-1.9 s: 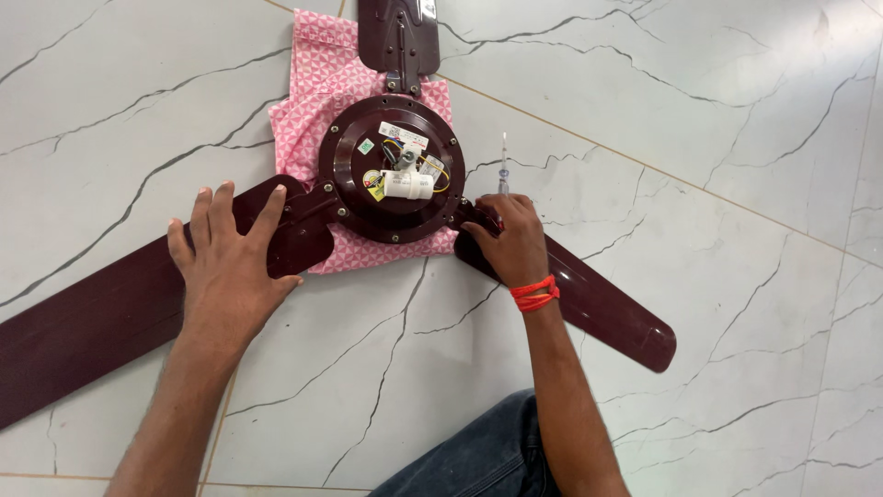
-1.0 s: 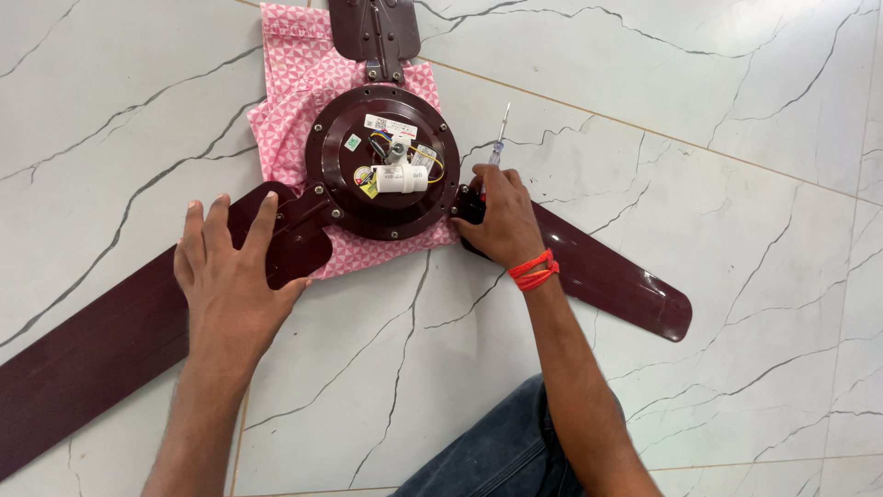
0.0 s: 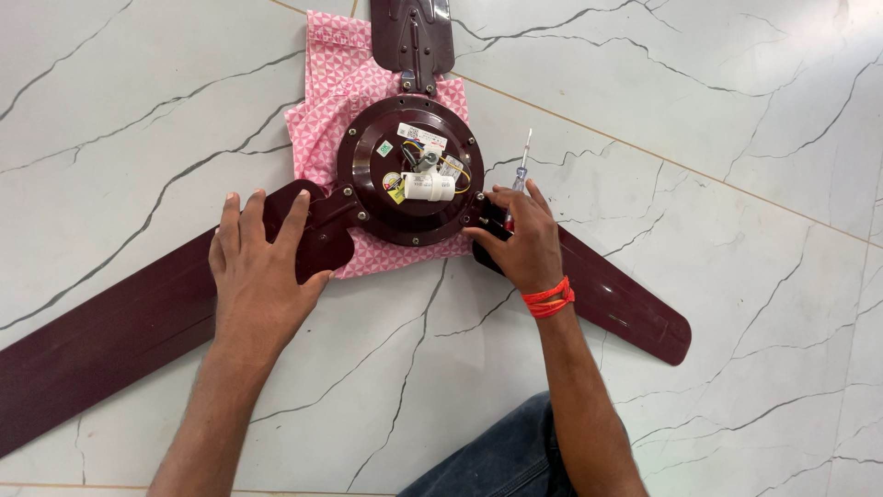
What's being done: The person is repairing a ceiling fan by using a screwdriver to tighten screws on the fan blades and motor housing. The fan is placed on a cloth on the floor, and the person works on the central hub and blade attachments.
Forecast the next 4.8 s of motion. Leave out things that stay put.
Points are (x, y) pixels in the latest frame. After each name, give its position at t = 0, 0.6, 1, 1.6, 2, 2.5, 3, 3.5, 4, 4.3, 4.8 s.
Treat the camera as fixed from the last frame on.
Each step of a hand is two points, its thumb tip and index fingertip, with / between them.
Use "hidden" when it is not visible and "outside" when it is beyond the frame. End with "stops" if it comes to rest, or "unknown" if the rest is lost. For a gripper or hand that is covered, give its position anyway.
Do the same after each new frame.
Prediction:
clear screwdriver with red cap: (520, 177) (546, 171) (544, 175) (566, 160) (553, 166) (547, 166) (549, 165) (546, 166) (571, 155) (542, 162) (497, 186)
right hand: (463, 230)/(492, 200) (494, 210)/(521, 187) (497, 229)/(523, 204) (531, 192)/(539, 173) (513, 188)/(534, 175) (503, 194)/(525, 182) (503, 193)/(526, 181) (502, 195)/(525, 180) (535, 181)/(543, 164) (492, 206)/(509, 189) (464, 226)/(473, 212)

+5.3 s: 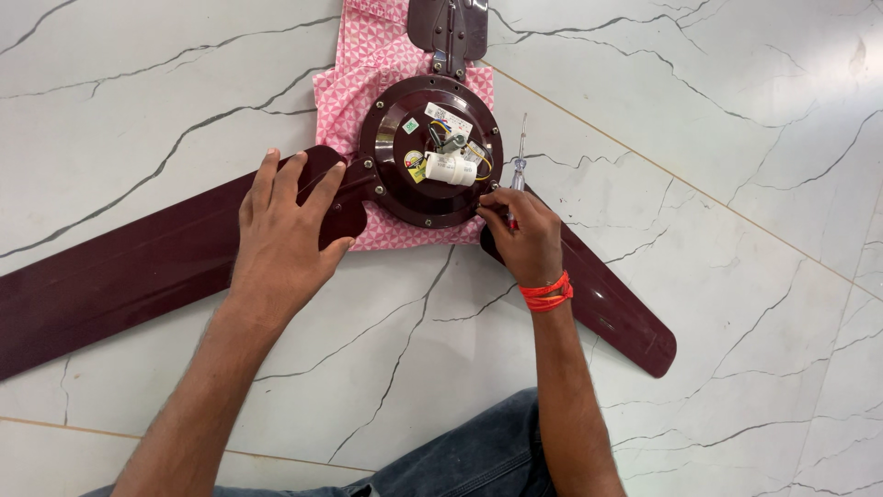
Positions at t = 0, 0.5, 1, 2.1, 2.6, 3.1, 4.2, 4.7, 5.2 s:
clear screwdriver with red cap: (519, 171) (518, 170) (519, 171) (523, 170) (557, 207) (526, 209) (516, 203) (526, 211) (516, 204)
right hand: (480, 208)/(492, 195) (478, 208)/(492, 191) (473, 210)/(493, 188) (473, 210)/(495, 186) (562, 206)/(570, 195) (512, 207)/(518, 202) (491, 201)/(537, 176) (506, 202)/(543, 213) (514, 209)/(533, 220)

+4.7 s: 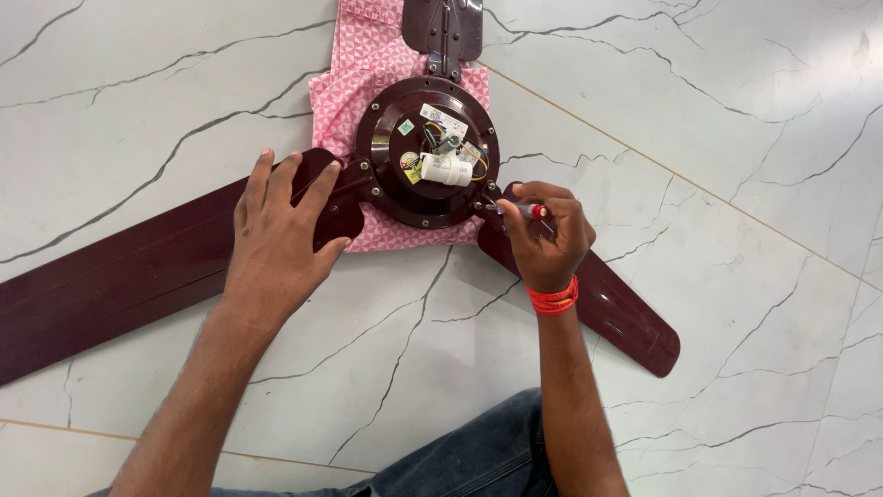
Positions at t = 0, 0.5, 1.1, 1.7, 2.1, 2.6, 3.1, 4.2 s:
clear screwdriver with red cap: (521, 210) (512, 203) (556, 185) (544, 189) (535, 187) (540, 193) (539, 188) (537, 181)
left hand: (344, 247)/(333, 171) (345, 246)/(333, 169) (345, 246)/(334, 170) (345, 248)/(334, 171) (345, 252)/(333, 171) (345, 250)/(330, 168) (308, 265)/(296, 164) (311, 263)/(297, 165)
right hand: (501, 201)/(539, 211) (510, 209)/(529, 219) (547, 185)/(563, 193) (531, 187)/(546, 184) (521, 187)/(536, 182) (514, 185)/(570, 165) (524, 185)/(571, 159) (522, 186)/(570, 150)

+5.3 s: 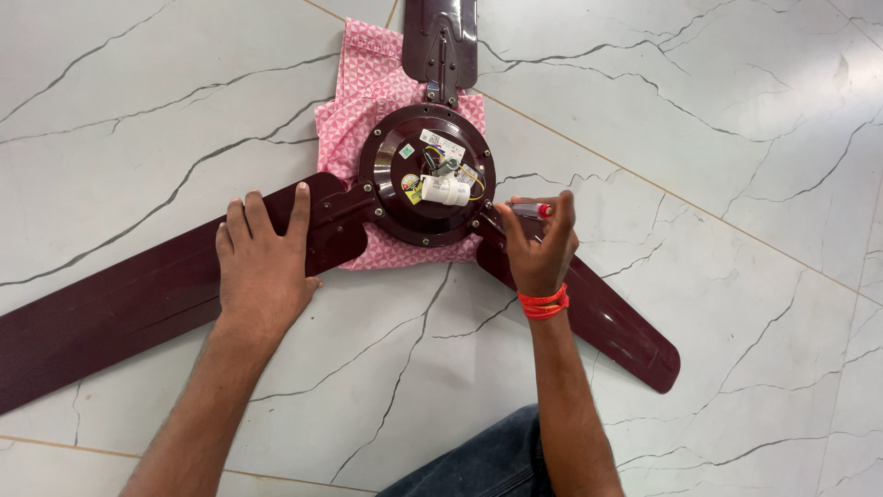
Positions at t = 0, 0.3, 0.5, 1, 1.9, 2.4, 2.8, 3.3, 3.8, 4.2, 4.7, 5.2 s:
clear screwdriver with red cap: (524, 208) (528, 208) (542, 202) (509, 217) (492, 228) (490, 226) (505, 228) (504, 226) (505, 227) (499, 220) (526, 209) (527, 204)
left hand: (316, 284)/(301, 190) (317, 285)/(301, 190) (316, 285)/(300, 189) (314, 286)/(299, 191) (316, 284)/(300, 191) (316, 285)/(300, 192) (316, 284)/(300, 192) (318, 286)/(302, 195) (316, 285)/(300, 193) (304, 281)/(303, 193) (373, 284)/(378, 201) (378, 298)/(401, 226)
right hand: (503, 208)/(559, 182) (513, 202)/(560, 183) (531, 202)/(585, 174) (505, 218)/(509, 210) (474, 236)/(492, 223) (472, 238)/(488, 218) (478, 279)/(512, 214) (475, 284)/(515, 220) (476, 274)/(514, 210) (478, 239)/(494, 208) (511, 198)/(518, 209) (511, 205)/(558, 171)

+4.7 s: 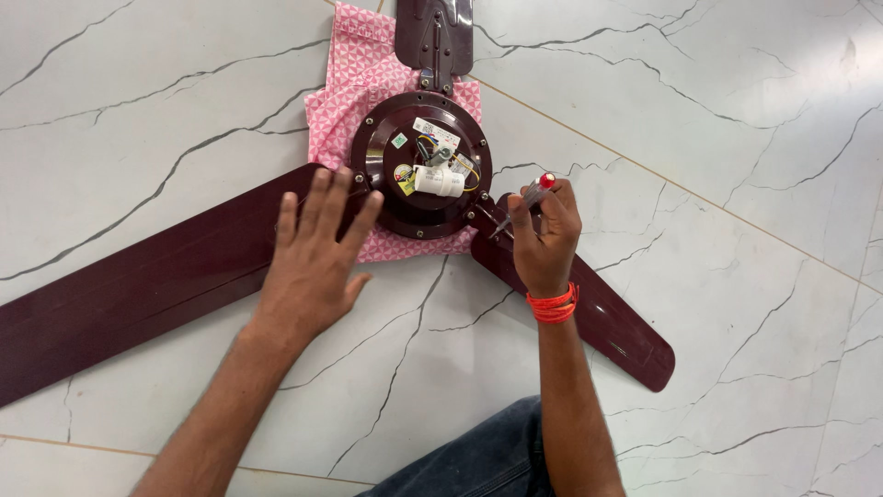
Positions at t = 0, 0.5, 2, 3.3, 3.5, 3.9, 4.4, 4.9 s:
left hand: (370, 278)/(376, 195) (376, 293)/(399, 220) (375, 300)/(400, 223) stops
right hand: (511, 193)/(517, 204) (510, 200)/(559, 166) (518, 199)/(558, 168) (510, 196)/(546, 174) (514, 203)/(551, 170) (516, 198)/(550, 172) (512, 200)/(561, 166) (500, 213)/(543, 172)

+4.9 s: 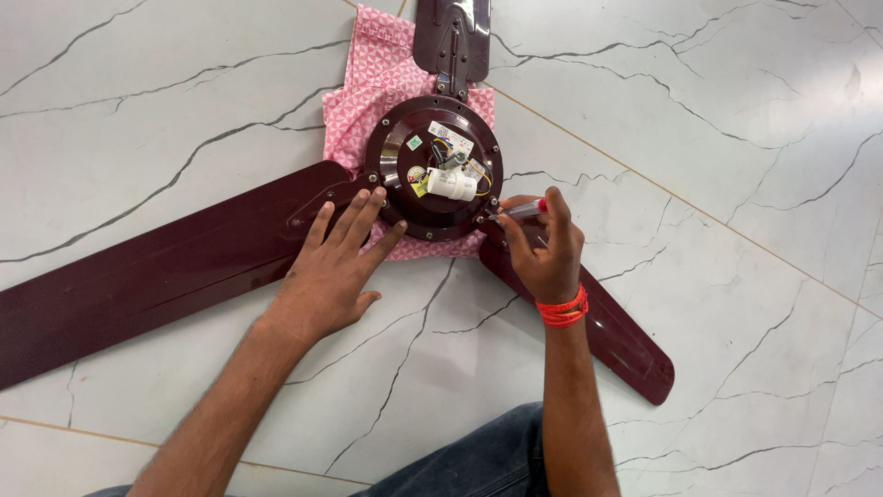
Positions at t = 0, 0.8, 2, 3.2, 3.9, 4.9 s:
clear screwdriver with red cap: (521, 210) (521, 212) (517, 214) (521, 209) (544, 200) (536, 217)
right hand: (506, 216)/(553, 176) (511, 211)/(540, 184) (502, 214)/(536, 189) (506, 214)/(551, 172) (534, 199)/(577, 182) (528, 195)/(547, 223)

